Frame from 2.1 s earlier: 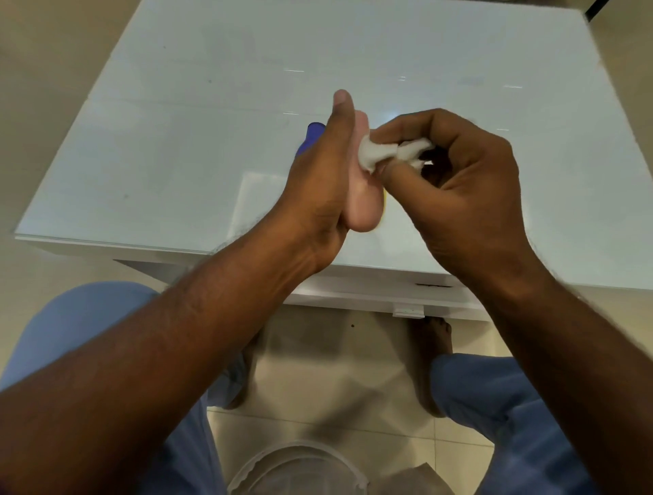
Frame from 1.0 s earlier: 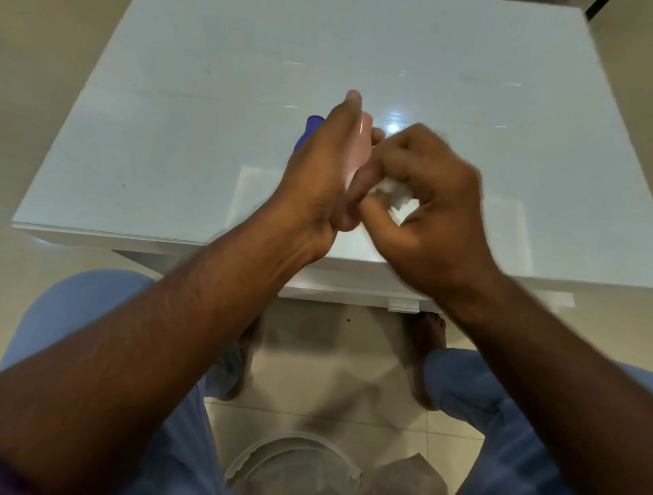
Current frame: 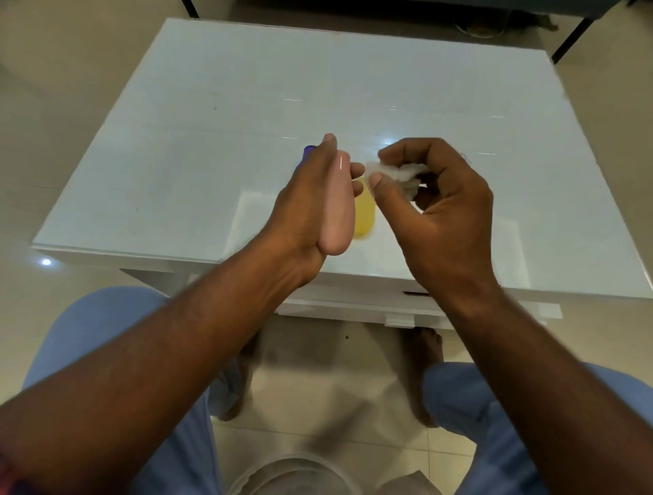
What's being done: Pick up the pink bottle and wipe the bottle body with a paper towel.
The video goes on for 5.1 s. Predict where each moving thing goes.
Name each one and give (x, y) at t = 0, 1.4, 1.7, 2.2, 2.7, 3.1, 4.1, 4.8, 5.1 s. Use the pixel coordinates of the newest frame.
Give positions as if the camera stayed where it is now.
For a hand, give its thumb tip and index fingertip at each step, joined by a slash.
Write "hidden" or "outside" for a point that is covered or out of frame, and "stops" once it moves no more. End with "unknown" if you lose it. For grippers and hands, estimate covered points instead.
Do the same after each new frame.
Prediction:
pink bottle: (339, 202) (348, 202) (323, 186) (340, 203) (328, 192) (314, 187) (385, 152) (355, 195) (352, 211)
white paper towel: (396, 177) (387, 172) (350, 212) (373, 187) (357, 216) (349, 226) (414, 164) (396, 166) (368, 188)
left hand: (331, 140)/(359, 166) (340, 138)/(351, 162) (303, 128)/(345, 150) (331, 142)/(358, 163) (306, 136)/(338, 154) (282, 140)/(313, 150) (383, 167)/(362, 162) (355, 140)/(351, 152) (353, 155)/(371, 164)
right hand: (380, 175)/(387, 160) (375, 178)/(375, 161) (348, 207)/(344, 202) (368, 190)/(363, 176) (356, 207)/(349, 205) (342, 214)/(342, 216) (406, 157)/(411, 149) (394, 172)/(396, 153) (362, 197)/(361, 179)

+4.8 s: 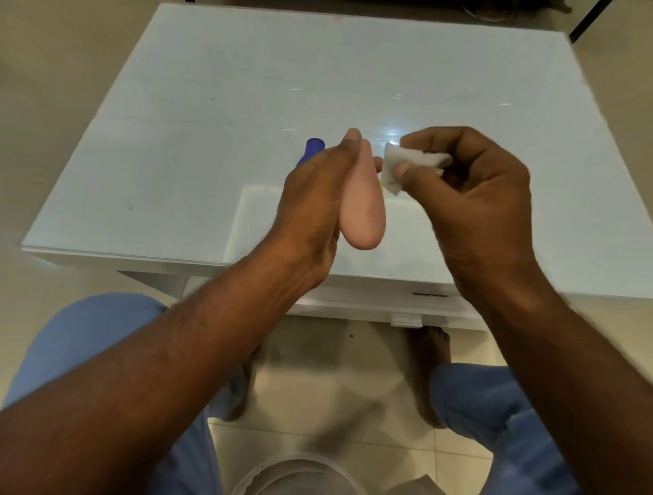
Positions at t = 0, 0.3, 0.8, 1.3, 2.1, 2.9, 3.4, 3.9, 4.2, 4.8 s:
pink bottle: (362, 194) (359, 211) (373, 206) (369, 200) (374, 202) (368, 203) (375, 211) (359, 206) (360, 211) (382, 227)
white paper towel: (408, 162) (377, 187) (415, 164) (427, 156) (420, 161) (401, 178) (420, 162) (400, 191) (396, 195) (418, 171)
left hand: (363, 133)/(357, 146) (359, 150)/(379, 159) (381, 155)/(396, 157) (376, 138)/(371, 149) (359, 139)/(376, 155) (361, 138)/(370, 153) (354, 142)/(400, 177) (351, 157)/(380, 188) (364, 158)/(375, 193) (387, 172)/(403, 176)
right hand: (406, 169)/(408, 148) (370, 197)/(369, 178) (403, 174)/(408, 161) (413, 168)/(413, 157) (420, 167)/(413, 156) (406, 182)/(396, 175) (429, 172)/(413, 152) (388, 191)/(391, 183) (386, 196)/(387, 188) (411, 172)/(407, 159)

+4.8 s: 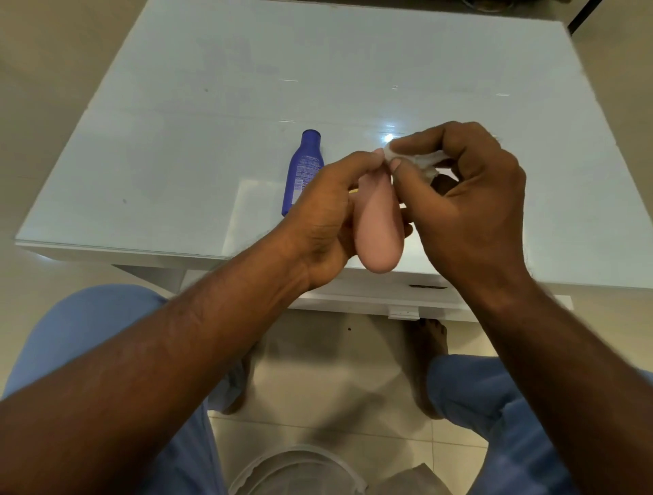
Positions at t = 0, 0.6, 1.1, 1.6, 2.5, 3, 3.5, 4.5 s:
pink bottle: (377, 216) (374, 212) (361, 198) (358, 195) (342, 189) (344, 189) (351, 185) (354, 183)
white paper towel: (413, 159) (426, 144) (397, 171) (385, 177) (377, 195) (376, 211) (392, 166) (393, 156)
left hand: (382, 161)/(399, 165) (386, 165)/(406, 173) (358, 151)/(357, 150) (353, 147)/(362, 153) (341, 144)/(349, 149) (330, 144)/(367, 156) (336, 136)/(355, 141) (337, 131)/(364, 138)
right hand: (407, 161)/(403, 147) (420, 152)/(420, 131) (392, 180)/(385, 168) (381, 184)/(374, 173) (372, 201)/(361, 192) (368, 214)/(357, 210) (385, 171)/(376, 157) (387, 159)/(382, 143)

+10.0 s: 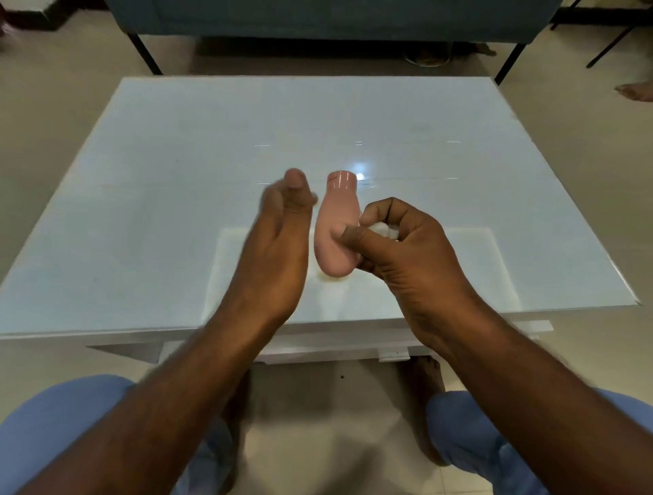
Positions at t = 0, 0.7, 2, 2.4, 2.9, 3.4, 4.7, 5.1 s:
pink bottle: (337, 221) (319, 218) (336, 219) (340, 221) (332, 229) (353, 229) (340, 223) (321, 205)
white paper towel: (384, 231) (346, 257) (358, 252) (380, 224) (355, 236) (387, 204) (368, 215) (351, 233)
left hand: (296, 167)/(322, 169) (317, 210)/(312, 210) (328, 223)/(338, 216) (329, 220)/(327, 214) (335, 233)/(337, 225) (343, 227)/(344, 218) (335, 218)/(338, 217) (313, 204)/(316, 204)
right hand: (339, 233)/(354, 226) (330, 259)/(337, 254) (343, 254)/(348, 250) (361, 221)/(367, 220) (362, 238)/(351, 237) (383, 206)/(379, 188) (387, 213)/(371, 210) (371, 200)/(359, 224)

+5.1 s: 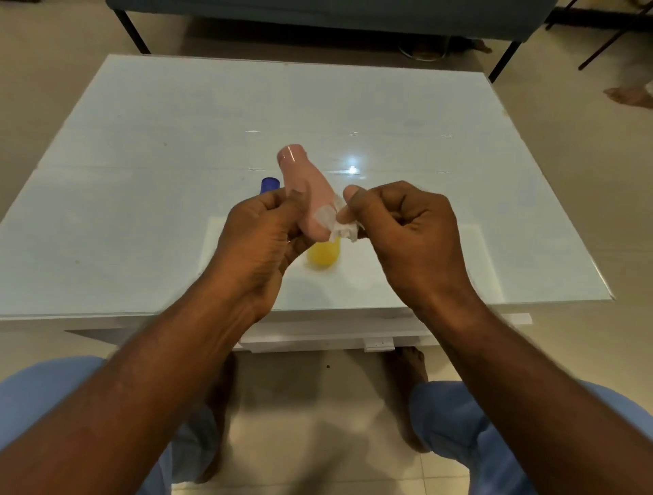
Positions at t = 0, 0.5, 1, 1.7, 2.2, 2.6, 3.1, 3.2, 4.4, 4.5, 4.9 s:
pink bottle: (309, 192) (304, 191) (310, 186) (336, 202) (320, 184) (307, 179) (298, 193) (301, 197) (313, 196) stops
white paper towel: (338, 220) (338, 204) (367, 180) (374, 177) (345, 195) (331, 219) (365, 176) (360, 180) (386, 171) (380, 176) (364, 178)
left hand: (301, 190)/(304, 191) (300, 187)/(304, 186) (315, 193)/(304, 174) (329, 207)/(323, 208) (319, 188)/(317, 199) (304, 184)/(307, 194) (310, 190)/(299, 178) (314, 193)/(303, 182) (326, 196)/(327, 183) stops
right hand: (358, 187)/(346, 212) (350, 202)/(346, 202) (369, 192)/(372, 187) (373, 188)/(377, 180) (349, 203)/(350, 199) (329, 226)/(330, 222) (369, 191)/(371, 181) (369, 191)/(367, 180) (387, 177)/(382, 170) (379, 185)/(378, 178) (363, 181)/(353, 168)

